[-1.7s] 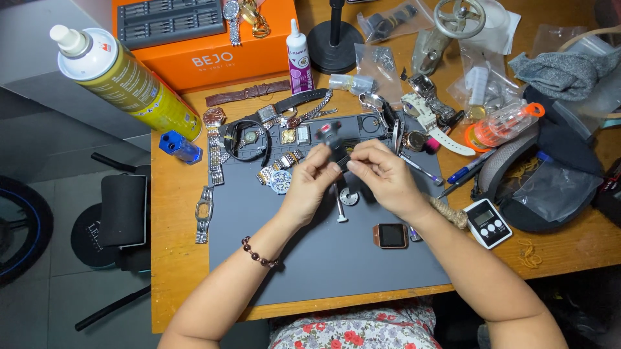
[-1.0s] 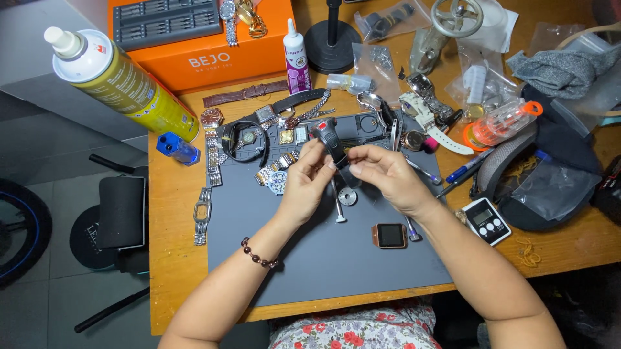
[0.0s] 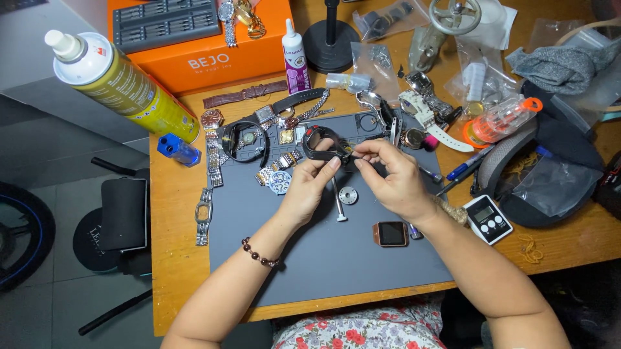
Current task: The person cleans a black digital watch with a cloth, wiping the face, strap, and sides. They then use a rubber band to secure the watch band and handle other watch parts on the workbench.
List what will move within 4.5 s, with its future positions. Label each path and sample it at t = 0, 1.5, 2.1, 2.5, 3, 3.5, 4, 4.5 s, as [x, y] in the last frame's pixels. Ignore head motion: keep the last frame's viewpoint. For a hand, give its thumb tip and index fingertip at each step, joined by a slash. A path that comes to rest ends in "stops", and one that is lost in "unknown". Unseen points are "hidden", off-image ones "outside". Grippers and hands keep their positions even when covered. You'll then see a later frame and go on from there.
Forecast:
black digital watch: [323, 143] [326, 146] [314, 138] [315, 138] [366, 159] [351, 148] [352, 157] [349, 157]
left hand: [338, 159]/[345, 155] [339, 161]/[344, 154] [309, 138]/[317, 132] [312, 141]/[312, 133] [358, 173]/[348, 154] [346, 159]/[359, 160] [351, 169]/[364, 156] [349, 171]/[358, 156]
right hand: [357, 160]/[355, 149] [349, 164]/[353, 155] [359, 160]/[364, 161] [354, 188]/[365, 189] [372, 159]/[367, 155] [532, 168]/[520, 167] [525, 167]/[524, 168] [566, 160]/[573, 162]

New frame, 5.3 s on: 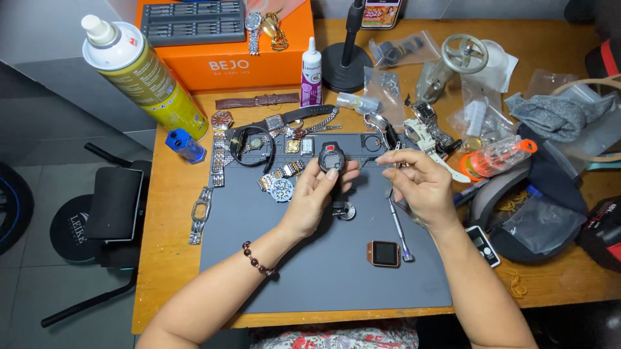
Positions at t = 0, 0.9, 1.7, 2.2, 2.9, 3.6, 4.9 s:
black digital watch: [332, 160] [358, 172] [346, 165] [340, 162] [331, 157] [369, 187] [351, 176]
yellow rubber band: [373, 162] [414, 131] [358, 175] [357, 171] [360, 165] [370, 191] [348, 184]
left hand: [333, 169]/[339, 159] [353, 184]/[363, 175] [342, 176]/[352, 168] [341, 170]/[345, 166] [337, 163]/[338, 156] [365, 202]/[371, 188] [352, 188]/[351, 176]
right hand: [387, 168]/[392, 161] [422, 151]/[429, 140] [378, 184]/[378, 166] [377, 180]/[379, 168] [462, 144]/[419, 151] [462, 141]/[385, 138] [355, 207]/[353, 200]

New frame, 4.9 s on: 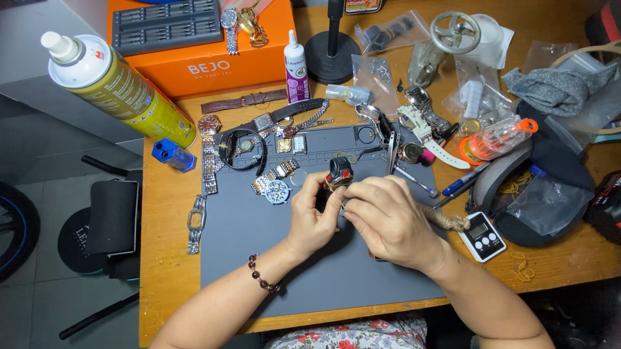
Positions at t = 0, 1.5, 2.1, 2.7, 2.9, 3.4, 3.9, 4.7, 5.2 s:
black digital watch: [339, 176] [330, 157] [333, 160] [371, 193] [377, 193] [342, 152] [305, 137] [359, 174] [346, 161]
yellow rubber band: [337, 185] [330, 157] [333, 160] [337, 156] [339, 155] [342, 151] [305, 131] [331, 147] [347, 157]
yellow rubber band: hidden [511, 193] [450, 186] [375, 178] [376, 192] [357, 166] [338, 162] [365, 192] [340, 176]
left hand: [342, 188]/[340, 176] [332, 172]/[339, 161] [333, 174]/[340, 161] [356, 204]/[370, 196] [355, 207]/[358, 208] [329, 171]/[340, 168] [304, 156]/[314, 152] [344, 190]/[351, 187] [333, 183]/[343, 177]
right hand: [344, 211]/[341, 203] [520, 195]/[520, 191] [534, 168]/[533, 167] [376, 199]/[366, 165] [367, 207]/[361, 190] [372, 174]/[375, 135] [422, 154]/[406, 175] [452, 167]/[368, 147] [341, 240]/[333, 197]

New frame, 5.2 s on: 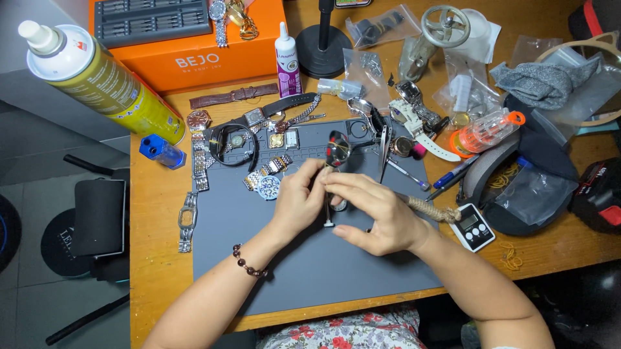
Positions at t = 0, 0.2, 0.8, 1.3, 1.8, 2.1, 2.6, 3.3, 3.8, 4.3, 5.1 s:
black digital watch: [338, 152] [331, 148] [328, 145] [352, 160] [336, 151] [333, 147] [330, 139] [338, 146] [323, 150] [359, 195] [366, 195]
yellow rubber band: [339, 148] [332, 144] [328, 141] [347, 157] [335, 149] [333, 144] [330, 133] [337, 141] [313, 146] hidden hidden
yellow rubber band: [331, 167] [328, 165] [326, 162] [347, 179] [338, 168] [336, 164] [335, 156] [337, 166] [335, 153] hidden hidden
yellow rubber band: hidden hidden hidden hidden hidden [518, 193] [483, 171] hidden hidden [361, 191] [360, 194]
left hand: [325, 174]/[334, 168] [325, 169]/[335, 162] [323, 169]/[334, 164] [348, 187]/[355, 170] [339, 179]/[342, 163] [338, 176]/[339, 160] [337, 179]/[336, 150] [336, 182]/[338, 156] [310, 173]/[328, 146] [360, 210]/[367, 207] [352, 198]/[362, 193]
right hand: [333, 230]/[324, 187] [341, 197]/[334, 184] [357, 172]/[348, 168] [375, 172]/[377, 146] [514, 188]/[516, 188] [504, 187]/[507, 188] [505, 159]/[510, 149] [375, 133]/[364, 128] [371, 159]/[365, 151] [378, 185]/[373, 185] [359, 213]/[369, 189]

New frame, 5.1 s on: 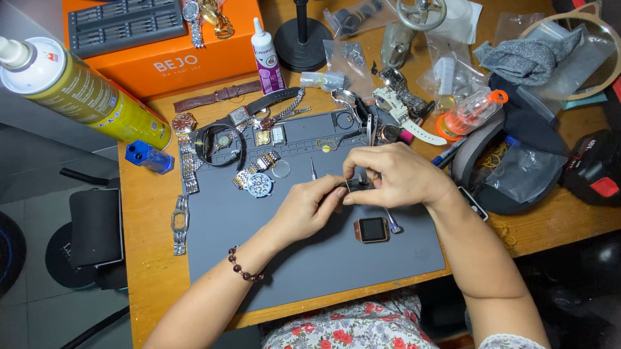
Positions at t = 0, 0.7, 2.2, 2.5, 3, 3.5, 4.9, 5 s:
black digital watch: [353, 185] [304, 178] [333, 182] [317, 171] [310, 180] [309, 179] [320, 190] [319, 188]
yellow rubber band: [347, 185] [325, 160] hidden [321, 162] [320, 161] [315, 153] hidden hidden
left hand: [340, 190]/[350, 184] [292, 155]/[305, 155] [333, 180]/[337, 178] [316, 165]/[324, 163] [298, 156]/[302, 149] [298, 161]/[304, 150] [313, 169]/[318, 158] [312, 167]/[318, 152]
right hand: [348, 204]/[355, 179] [354, 157]/[338, 150] [341, 175]/[339, 175] [341, 178]/[325, 147] [345, 165]/[336, 153] [400, 113]/[344, 129] [312, 200]/[306, 175] [314, 200]/[307, 186]

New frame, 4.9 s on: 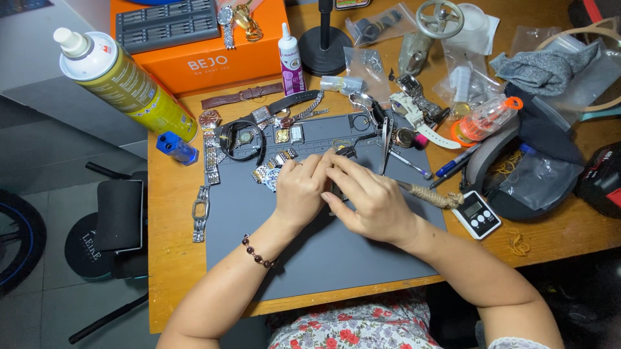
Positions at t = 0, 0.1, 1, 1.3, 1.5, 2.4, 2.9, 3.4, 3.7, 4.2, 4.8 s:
black digital watch: [335, 182] [334, 179] [350, 184] [353, 182] [352, 184] hidden hidden hidden hidden [331, 170] [330, 169]
left hand: [329, 162]/[333, 152] [327, 160]/[334, 146] [346, 178]/[344, 177] [342, 175]/[342, 175] [341, 179]/[348, 175] [346, 180]/[351, 175] [343, 182]/[345, 180] [342, 185]/[347, 182] [333, 172]/[336, 163] [324, 151]/[337, 136] [323, 158]/[334, 143]
right hand: [327, 190]/[322, 166] [329, 190]/[323, 177] [343, 185]/[345, 181] [342, 184]/[342, 176] [344, 185]/[344, 183] [350, 187]/[351, 183] [348, 181]/[345, 178] [348, 181]/[353, 183] [420, 243]/[436, 255] [518, 186]/[516, 174] [555, 153]/[555, 154]

